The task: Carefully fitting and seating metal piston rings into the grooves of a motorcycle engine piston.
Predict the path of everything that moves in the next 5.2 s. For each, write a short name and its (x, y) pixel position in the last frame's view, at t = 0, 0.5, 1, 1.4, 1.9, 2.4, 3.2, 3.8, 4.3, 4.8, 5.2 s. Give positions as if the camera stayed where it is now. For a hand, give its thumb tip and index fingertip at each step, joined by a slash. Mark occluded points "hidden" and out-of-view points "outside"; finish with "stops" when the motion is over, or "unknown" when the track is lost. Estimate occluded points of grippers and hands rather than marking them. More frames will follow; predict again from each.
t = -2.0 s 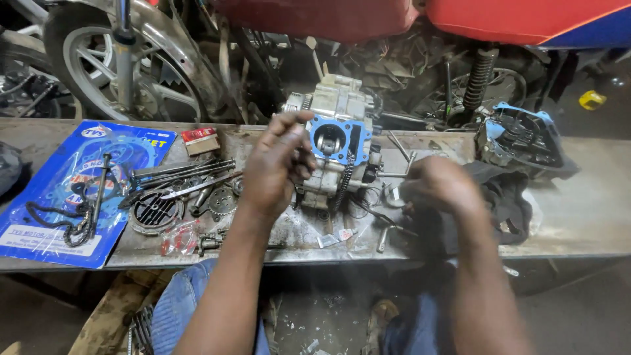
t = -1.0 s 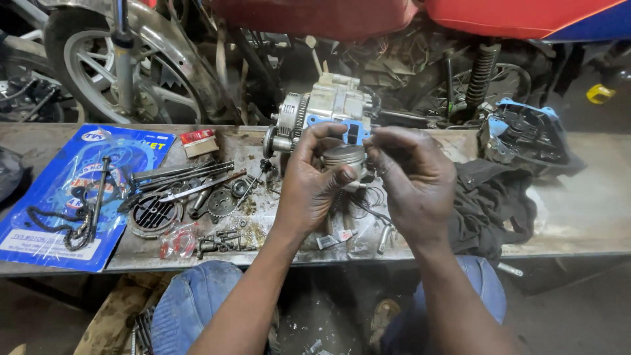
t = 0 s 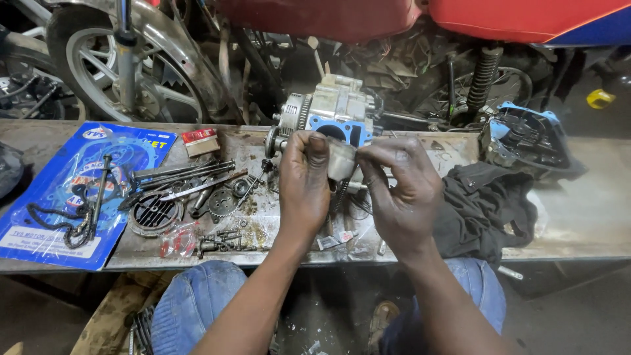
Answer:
silver grooved engine piston: (338, 159) (354, 144) (354, 142) (348, 148) (344, 147) (351, 161) (341, 151) (346, 144) (348, 147) (341, 153) (336, 144)
left hand: (325, 136)/(329, 145) (371, 163)/(347, 126) (367, 159)/(346, 128) (347, 149)/(348, 136) (330, 142)/(344, 134) (358, 178)/(356, 131) (351, 164)/(341, 118) (362, 158)/(344, 120) (359, 150)/(349, 123) (338, 141)/(337, 129) (338, 146)/(339, 130)
right hand: (362, 155)/(358, 150) (381, 147)/(378, 145) (378, 150)/(372, 146) (365, 154)/(376, 145) (357, 160)/(371, 134) (360, 183)/(356, 138) (354, 161)/(355, 146) (367, 153)/(367, 142) (364, 152)/(365, 143) (353, 161)/(355, 141) (378, 148)/(376, 139)

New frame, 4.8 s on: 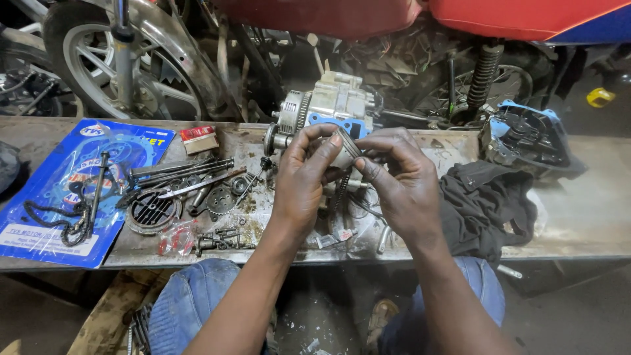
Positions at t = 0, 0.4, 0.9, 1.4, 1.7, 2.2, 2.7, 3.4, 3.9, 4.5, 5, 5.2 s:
silver grooved engine piston: (341, 150) (337, 141) (330, 160) (344, 173) (330, 158) (328, 156) (329, 155) (344, 156) (345, 160) (343, 159) (350, 166) (347, 164)
thin metal piston ring: hidden hidden (372, 151) (381, 149) (384, 150) (393, 135) (371, 149) (382, 144) (383, 150) (391, 148) (387, 148) (385, 151)
left hand: (339, 138)/(338, 126) (339, 143)/(340, 127) (291, 142)/(351, 150) (322, 151)/(359, 148) (306, 140)/(333, 134) (307, 136)/(329, 130) (306, 134)/(339, 131) (329, 138)/(358, 139) (328, 144)/(356, 143) (338, 139)/(361, 146) (348, 146)/(368, 153) (342, 145)/(365, 151)
right hand: (353, 158)/(355, 138) (379, 145)/(377, 136) (372, 149)/(372, 139) (391, 138)/(393, 132) (403, 135)/(403, 133) (413, 128)/(418, 125) (378, 141)/(382, 137) (389, 140)/(392, 137) (387, 140)/(393, 136) (404, 135)/(405, 133) stops

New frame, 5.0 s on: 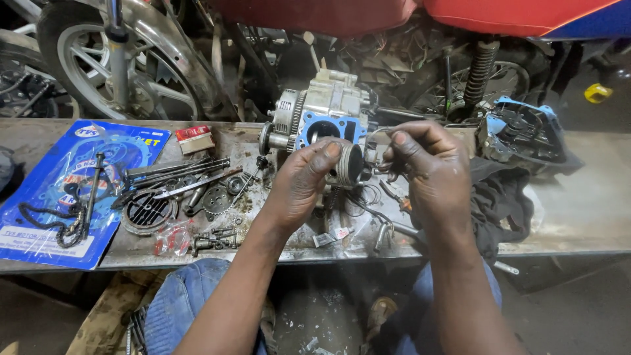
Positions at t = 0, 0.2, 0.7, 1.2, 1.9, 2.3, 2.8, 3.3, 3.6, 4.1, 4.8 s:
silver grooved engine piston: (344, 164) (341, 162) (351, 173) (348, 170) (346, 166) (335, 156) (340, 147) stops
thin metal piston ring: (382, 146) (380, 149) (372, 156) (371, 153) (372, 151) (386, 143) (377, 128) hidden hidden hidden hidden
left hand: (341, 144)/(362, 151) (335, 143)/(358, 148) (354, 155)/(362, 171) (348, 154)/(354, 168) (342, 147)/(351, 164) (328, 136)/(352, 145) (322, 131)/(347, 134) (334, 135)/(328, 149) (332, 135)/(328, 150) (333, 131)/(328, 146) (331, 132)/(328, 144)
right hand: (397, 131)/(393, 129) (395, 132)/(394, 130) (383, 140)/(386, 128) (377, 144)/(377, 134) (386, 136)/(381, 137) (404, 128)/(404, 124) (380, 141)/(391, 119) (371, 146)/(360, 141) (371, 149)/(360, 146) (369, 149)/(362, 145) (363, 152)/(356, 148)

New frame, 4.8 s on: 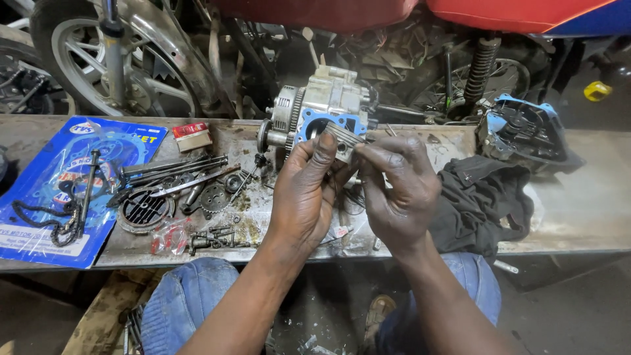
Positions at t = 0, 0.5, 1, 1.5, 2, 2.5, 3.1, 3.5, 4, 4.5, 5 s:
thin dark piston ring: hidden hidden (335, 188) (337, 192) (340, 194) (339, 198) (332, 200) (328, 198) (331, 194) (334, 191) (337, 188)
left hand: (330, 131)/(328, 143) (331, 131)/(330, 141) (333, 131)/(346, 148) (327, 130)/(356, 150) (321, 128)/(353, 143) (326, 135)/(357, 151) (332, 136)/(364, 160) (335, 143)/(355, 171) (331, 137)/(358, 169) (337, 139)/(346, 153) (334, 150)/(356, 159)
right hand: (363, 152)/(357, 148) (366, 150)/(356, 146) (360, 150)/(362, 145) (338, 162)/(360, 140) (348, 159)/(363, 143) (350, 155)/(371, 134) (347, 156)/(357, 142) (344, 160)/(359, 145) (346, 162)/(358, 146) (347, 158)/(360, 141) (350, 163)/(363, 148)

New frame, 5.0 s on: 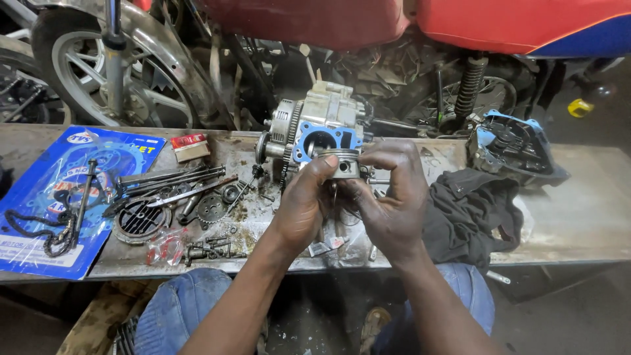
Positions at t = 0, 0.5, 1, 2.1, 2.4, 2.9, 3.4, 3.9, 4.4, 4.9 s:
silver grooved engine piston: (341, 165) (342, 168) (340, 169) (341, 166) (340, 168) (336, 164) (326, 171) (331, 178) (335, 179) (333, 162)
left hand: (332, 161)/(352, 170) (328, 159)/(355, 173) (330, 164)/(350, 171) (331, 156)/(360, 164) (335, 162)/(350, 161) (326, 162)/(342, 144) (312, 166)/(338, 145) (318, 172)/(353, 153) (319, 174)/(350, 148) (328, 161)/(339, 125)
right hand: (347, 174)/(360, 160) (347, 178)/(361, 161) (337, 178)/(359, 160) (358, 174)/(361, 164) (354, 169)/(361, 155) (349, 170)/(353, 153) (347, 174)/(350, 153) (355, 174)/(356, 167) (348, 177)/(356, 167) (359, 162)/(360, 149)

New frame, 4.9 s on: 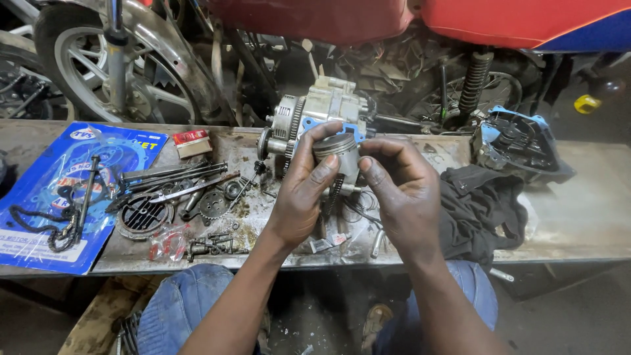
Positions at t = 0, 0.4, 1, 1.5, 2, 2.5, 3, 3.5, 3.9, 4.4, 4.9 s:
silver grooved engine piston: (336, 158) (343, 159) (344, 163) (346, 166) (343, 165) (347, 164) (344, 161) (337, 166) (335, 165) (340, 164) (344, 162)
left hand: (331, 157)/(342, 121) (332, 169)/(340, 120) (340, 183)/(344, 127) (345, 188)/(350, 129) (332, 174)/(342, 128) (353, 180)/(346, 126) (357, 175)/(343, 119) (338, 166)/(341, 126) (329, 169)/(336, 124) (334, 166)/(345, 118) (324, 163)/(340, 115)
right hand: (362, 159)/(363, 146) (357, 167)/(364, 149) (352, 179)/(364, 151) (354, 187)/(370, 165) (352, 182)/(368, 170) (361, 169)/(371, 164) (362, 163)/(368, 168) (355, 172)/(357, 173) (353, 165)/(356, 170) (361, 163)/(362, 168) (364, 162)/(367, 165)

